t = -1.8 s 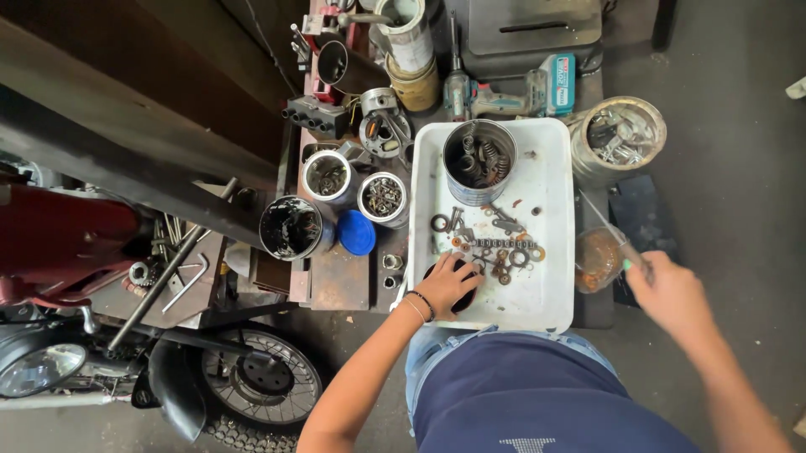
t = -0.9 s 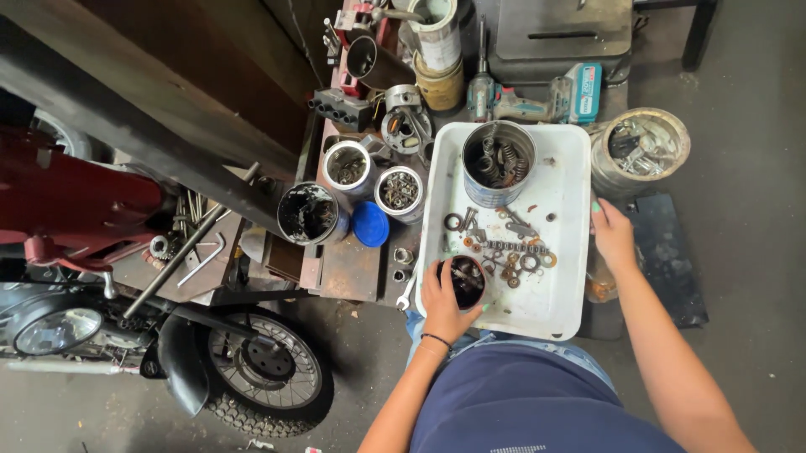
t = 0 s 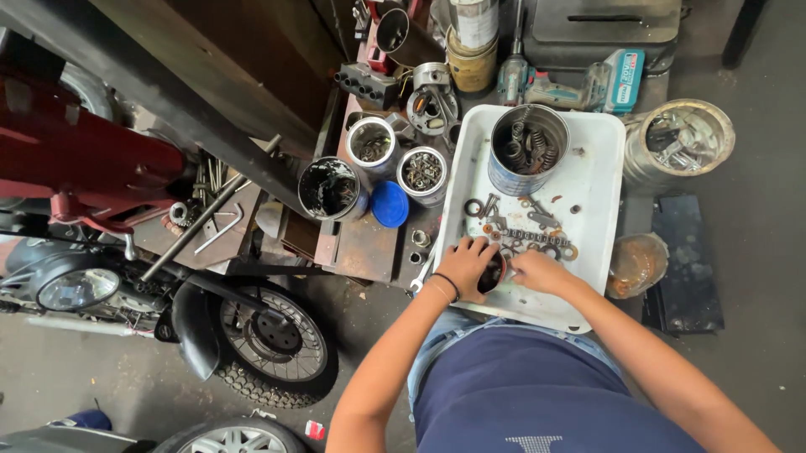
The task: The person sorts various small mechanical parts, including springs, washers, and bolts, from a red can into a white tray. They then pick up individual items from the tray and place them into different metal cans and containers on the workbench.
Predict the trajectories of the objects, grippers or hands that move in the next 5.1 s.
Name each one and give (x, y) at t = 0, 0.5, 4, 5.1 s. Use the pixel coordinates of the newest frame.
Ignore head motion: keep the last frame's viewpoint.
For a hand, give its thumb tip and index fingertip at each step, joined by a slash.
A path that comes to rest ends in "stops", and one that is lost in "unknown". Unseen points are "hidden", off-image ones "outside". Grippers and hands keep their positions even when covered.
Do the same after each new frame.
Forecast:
small red can of parts: (485, 268) (483, 270) (355, 259) (355, 259)
handwritten tape label: (560, 227) (528, 238) (558, 163) (536, 227)
left hand: (480, 300)/(498, 247) (484, 299)/(500, 290) (556, 294)/(565, 250) (471, 237)/(476, 236)
right hand: (514, 281)/(517, 276) (568, 217)/(558, 220) (631, 191)/(631, 171) (599, 222)/(585, 208)

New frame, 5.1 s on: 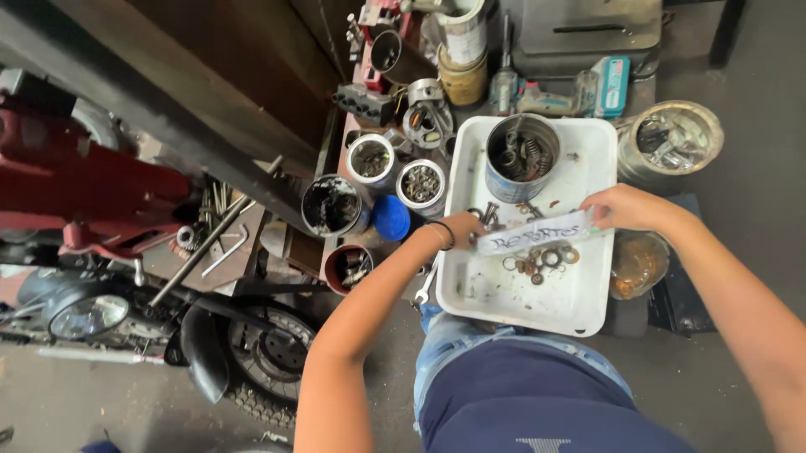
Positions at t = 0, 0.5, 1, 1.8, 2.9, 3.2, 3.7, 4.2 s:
handwritten tape label: (535, 233) (530, 203) (526, 201) (523, 205) hidden hidden hidden hidden
large tin can of springs: (520, 157) (520, 157) (520, 157) (520, 157) (534, 165) (535, 167) (538, 167) (542, 177)
left hand: (472, 246)/(477, 245) (477, 184)/(480, 187) (477, 164)/(481, 169) (490, 162)/(481, 151) (506, 167)/(508, 146) (507, 166)/(510, 144) (476, 155)/(465, 145) (511, 204)/(493, 207)
right hand: (596, 225)/(581, 212) (592, 190)/(589, 192) (580, 162)/(579, 167) (568, 148)/(567, 152) (559, 124)/(558, 138) (541, 112)/(540, 117) (610, 142)/(598, 133) (595, 178)/(583, 171)

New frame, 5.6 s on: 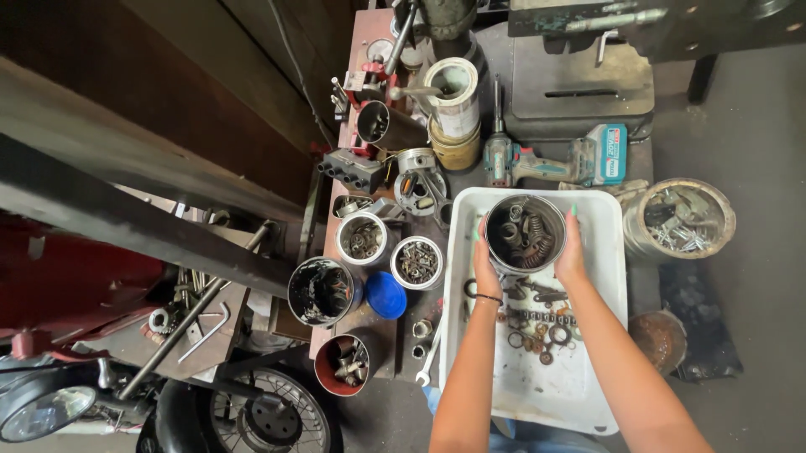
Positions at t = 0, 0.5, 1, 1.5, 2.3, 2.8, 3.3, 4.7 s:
left hand: (482, 233)/(487, 213) (494, 227)/(489, 209) (490, 223)/(462, 205) (478, 245)/(459, 240) (476, 256)/(466, 239) (479, 233)/(479, 219) (498, 233)/(485, 209) (466, 196)/(494, 186)
right hand: (570, 208)/(548, 204) (554, 215)/(544, 210) (552, 214)/(552, 186) (561, 217)/(549, 209) (553, 213)/(542, 211) (551, 213)/(543, 215) (557, 213)/(544, 213) (546, 208)/(540, 197)

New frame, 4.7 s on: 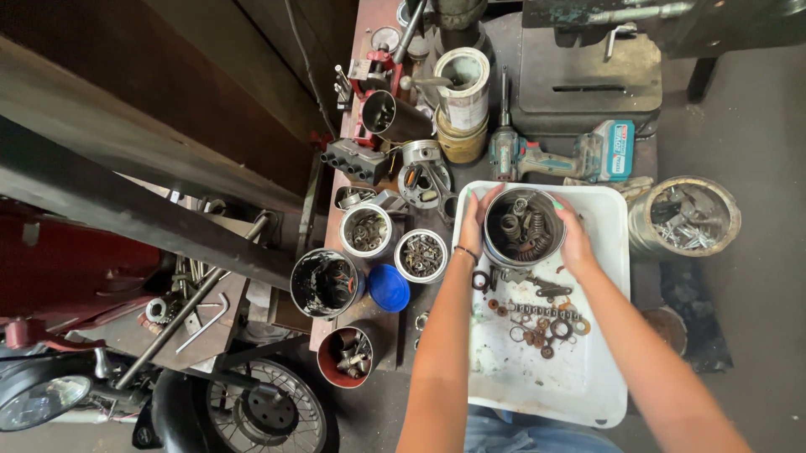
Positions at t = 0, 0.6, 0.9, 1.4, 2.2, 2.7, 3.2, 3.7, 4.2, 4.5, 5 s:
long dark bolt: hidden (537, 284) (537, 287) (537, 291) (541, 322) stops
left hand: (472, 191)/(499, 181) (472, 256)/(448, 234) (514, 283)/(464, 250) (475, 261)/(463, 244) (477, 254)/(477, 265) (464, 235)/(464, 240) (463, 287)/(447, 265) (445, 342)/(445, 327) (477, 347)/(476, 331) (487, 331)/(490, 330) (475, 341)/(479, 346)
right hand: (554, 204)/(548, 193) (526, 284)/(534, 278) (512, 279)/(520, 274) (541, 298)/(543, 285) (555, 244)/(559, 232) (562, 246)/(557, 244) (565, 320)/(561, 304) (530, 348)/(527, 338) (534, 322)/(535, 315) (544, 306)/(543, 287) (538, 359)/(538, 344)

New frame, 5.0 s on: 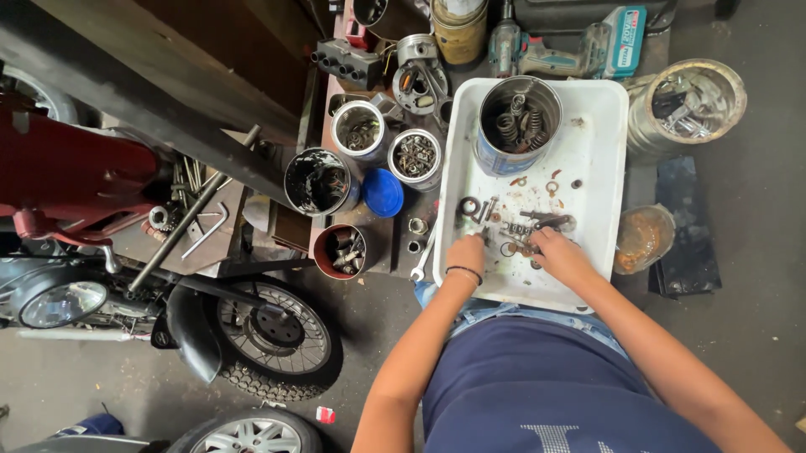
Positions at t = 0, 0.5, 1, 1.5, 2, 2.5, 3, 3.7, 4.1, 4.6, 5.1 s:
rust-stained clear plastic cup: (644, 238) (644, 238) (644, 238) (644, 238) (685, 222) (547, 248) (478, 255) stops
left hand: (472, 246)/(476, 251) (478, 251)/(483, 249) (467, 245)/(476, 247) (476, 237)/(478, 237) (532, 250)/(534, 257) (507, 214)/(508, 211) (439, 234)/(443, 231) (452, 254)/(460, 256) (470, 264)/(476, 266) (454, 262)/(462, 261) (460, 226)/(464, 225)
right hand: (534, 259)/(535, 245) (538, 254)/(543, 242) (598, 225)/(594, 225) (661, 255)/(662, 260) (718, 243)/(717, 256) (572, 251)/(569, 243) (491, 247)/(501, 249) (495, 240)/(496, 232) (533, 237)/(528, 227) (519, 222)/(516, 221) (489, 234)/(481, 228)

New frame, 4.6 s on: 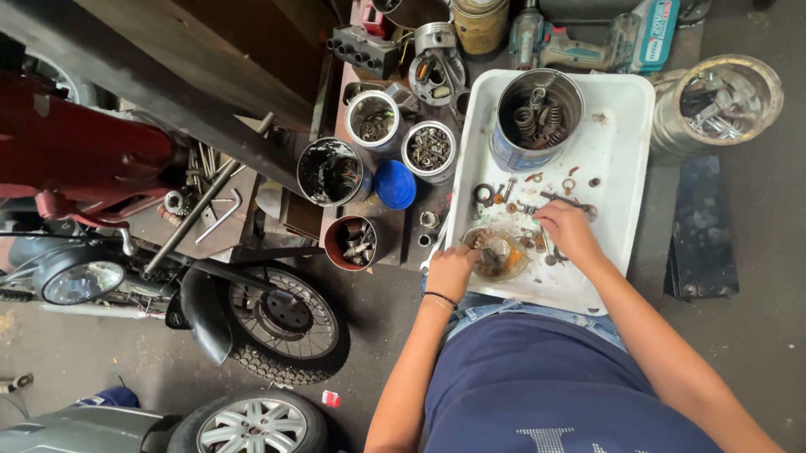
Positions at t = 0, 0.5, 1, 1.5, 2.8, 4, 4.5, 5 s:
left hand: (467, 260)/(475, 259) (475, 223)/(478, 223) (486, 212)/(488, 215) (456, 189)/(455, 179) (461, 266)/(458, 255) (454, 252)/(459, 247) (460, 245)/(463, 241) (458, 244)/(460, 238)
right hand: (536, 221)/(532, 220) (505, 233)/(497, 226) (536, 228)/(535, 222) (560, 229)/(558, 220) (516, 203)/(512, 191) (496, 197)/(504, 195) (468, 172)/(470, 167) (494, 203)/(487, 188)

